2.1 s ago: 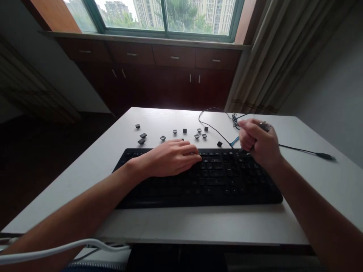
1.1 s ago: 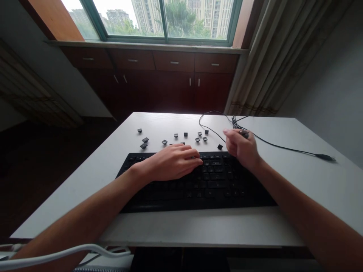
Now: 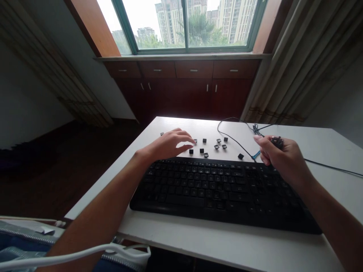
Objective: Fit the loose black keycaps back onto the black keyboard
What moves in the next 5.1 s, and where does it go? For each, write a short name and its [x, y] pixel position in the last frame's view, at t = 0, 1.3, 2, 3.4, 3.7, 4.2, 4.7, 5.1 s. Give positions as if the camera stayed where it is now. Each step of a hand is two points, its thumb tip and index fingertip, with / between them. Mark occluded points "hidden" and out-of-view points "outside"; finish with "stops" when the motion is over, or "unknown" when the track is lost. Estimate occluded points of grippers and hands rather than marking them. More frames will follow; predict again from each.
dark-handled screwdriver: [276, 143] [255, 160] [255, 160] [267, 151] [262, 153] [260, 155] stops
black keycap: [162, 134] hidden hidden [181, 131] [182, 137] stops
left hand: [192, 148]/[196, 146] [171, 123]/[168, 127] [167, 137]/[165, 135] [183, 134]/[183, 131] [184, 140]/[183, 137] [182, 141]/[182, 140] [183, 134]/[183, 129] [179, 149]/[187, 145]
right hand: [255, 137]/[269, 157] [241, 158]/[254, 166] [241, 158]/[253, 166] [252, 147]/[256, 149] [250, 151]/[250, 151] [248, 153]/[249, 153] [247, 154]/[247, 153] [246, 154]/[245, 154]

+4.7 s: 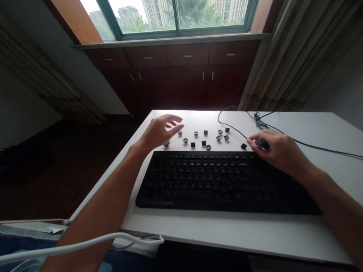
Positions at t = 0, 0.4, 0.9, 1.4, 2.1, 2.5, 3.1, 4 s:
dark-handled screwdriver: [262, 144] [261, 144] [257, 144] [287, 129] [285, 133] [279, 138] [278, 140] [304, 158]
black keycap: [244, 146] [244, 146] [242, 147] [263, 133] [261, 136] [258, 143] [257, 145] [275, 158]
left hand: [183, 127]/[183, 121] [180, 143]/[188, 138] [189, 159]/[199, 155] [189, 158]/[198, 154] [190, 158]/[199, 154] [189, 159]/[199, 155] [190, 160]/[199, 156] [191, 160]/[200, 158]
right hand: [251, 143]/[250, 142] [250, 143]/[248, 143] [243, 145]/[248, 148] [263, 129]/[267, 131] [261, 142]/[259, 135] [259, 149]/[257, 143] [258, 150]/[257, 146] [284, 166]/[276, 162]

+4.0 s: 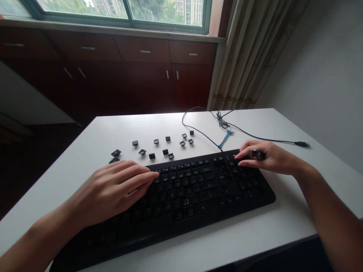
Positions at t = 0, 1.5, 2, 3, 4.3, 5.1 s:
dark-handled screwdriver: [257, 155] [256, 156] [258, 154] [259, 156] [233, 146] [247, 146]
right hand: [243, 166]/[237, 162] [241, 168]/[237, 163] [242, 165]/[239, 162] [243, 167]/[239, 165] [217, 154]/[232, 155] [237, 160]/[240, 159]

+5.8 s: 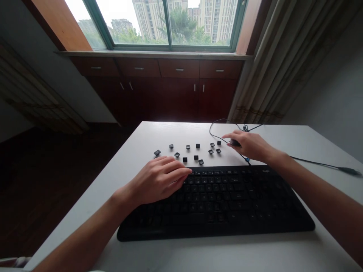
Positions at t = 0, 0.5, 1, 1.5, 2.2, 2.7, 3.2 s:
dark-handled screwdriver: [235, 142] [231, 141] [286, 162] [294, 168] [299, 167] [293, 168] [294, 169]
black keycap: [219, 143] [222, 142] [265, 167] [272, 174] [273, 171] [272, 173] [273, 176]
right hand: [229, 145]/[223, 140] [224, 145]/[222, 143] [269, 170]/[265, 164] [279, 180]/[270, 173] [283, 176]/[269, 170] [279, 177]/[270, 174] [278, 180]/[271, 175]

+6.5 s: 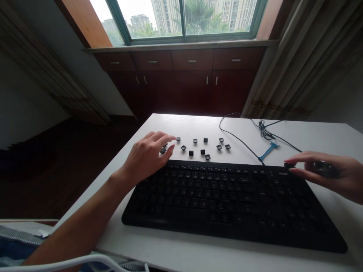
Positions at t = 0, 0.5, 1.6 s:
dark-handled screwdriver: hidden [299, 176] [249, 152]
black keycap: hidden [271, 167] [235, 153]
left hand: [173, 146]/[177, 139] [178, 151]/[181, 145] [182, 155]/[186, 150]

